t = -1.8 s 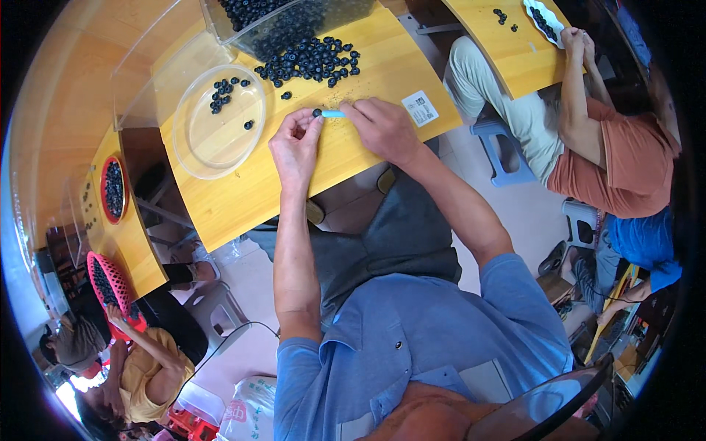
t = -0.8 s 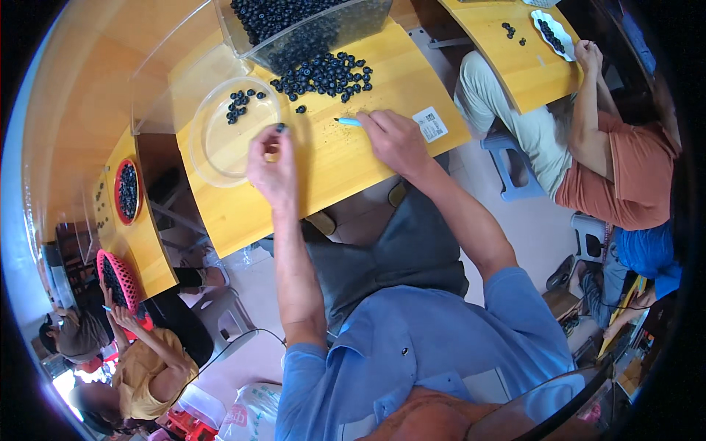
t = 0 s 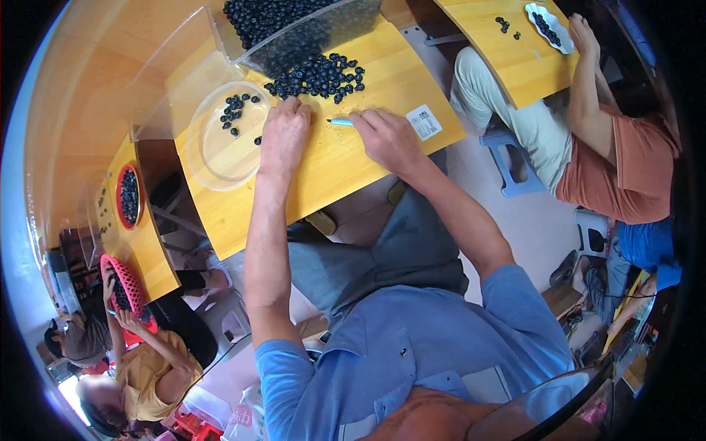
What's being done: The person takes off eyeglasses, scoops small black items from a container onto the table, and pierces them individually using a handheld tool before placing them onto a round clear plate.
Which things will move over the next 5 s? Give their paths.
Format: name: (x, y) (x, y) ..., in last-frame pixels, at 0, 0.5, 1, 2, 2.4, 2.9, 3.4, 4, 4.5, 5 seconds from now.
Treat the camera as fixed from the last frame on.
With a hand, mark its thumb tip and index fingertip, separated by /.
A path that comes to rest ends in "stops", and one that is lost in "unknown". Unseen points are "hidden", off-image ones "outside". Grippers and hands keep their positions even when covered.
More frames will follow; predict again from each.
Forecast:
small black bead: (311, 121) (322, 126) (327, 126) (251, 121) hidden hidden hidden hidden hidden hidden
small black bead: hidden hidden hidden hidden hidden (308, 116) (316, 122) (328, 124) (328, 123) (303, 129)
left hand: (303, 118)/(305, 112) (325, 130)/(319, 122) (329, 131)/(318, 119) (261, 123)/(254, 113) (287, 100)/(288, 102) (311, 118)/(310, 109) (320, 125)/(316, 118) (331, 128)/(318, 112) (332, 128)/(315, 112) (302, 133)/(298, 125)

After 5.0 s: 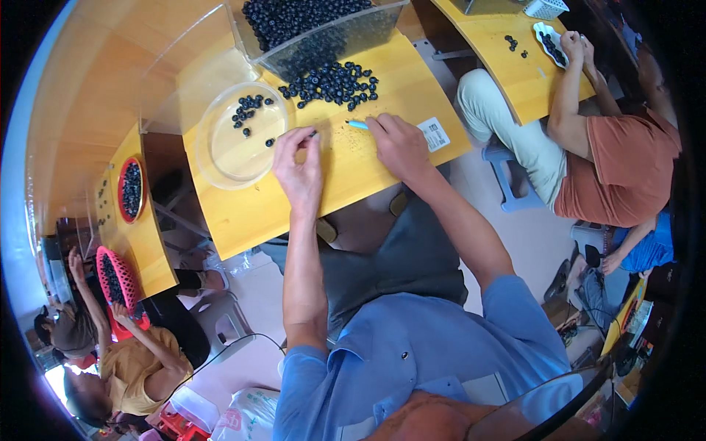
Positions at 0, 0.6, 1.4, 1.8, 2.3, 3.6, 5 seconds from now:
small black bead: hidden hidden (306, 112) (318, 114) (325, 138) (336, 139) (317, 137)
left hand: (312, 138)/(309, 130) (277, 102)/(270, 87) (301, 116)/(301, 108) (319, 124)/(314, 114) (330, 141)/(325, 131) (339, 143)/(320, 132) (315, 144)/(308, 135)

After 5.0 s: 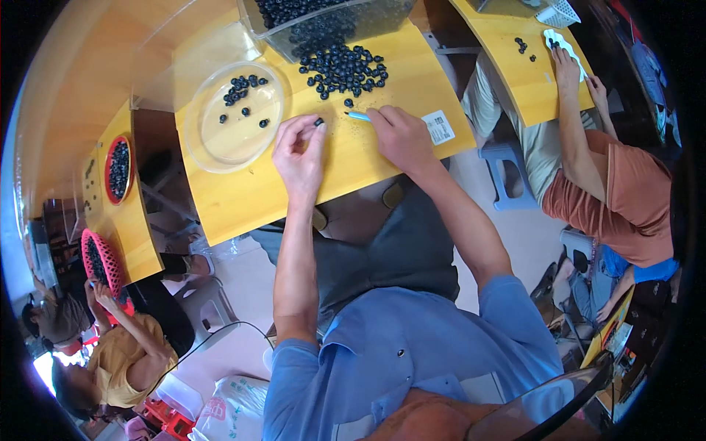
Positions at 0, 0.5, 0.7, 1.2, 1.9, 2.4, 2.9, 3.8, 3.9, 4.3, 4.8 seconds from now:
small black bead: (323, 96) (323, 96) (320, 93) (313, 109) (322, 116) (334, 117) (338, 119) (338, 121) (339, 119) (334, 118) hidden
left hand: (316, 128)/(310, 118) (321, 103)/(316, 90) (323, 99)/(317, 91) (317, 111)/(315, 102) (328, 120)/(326, 110) (338, 122)/(330, 107) (341, 124)/(332, 106) (340, 125)/(323, 106) (340, 125)/(325, 105) (336, 122)/(334, 115) (265, 151)/(273, 150)

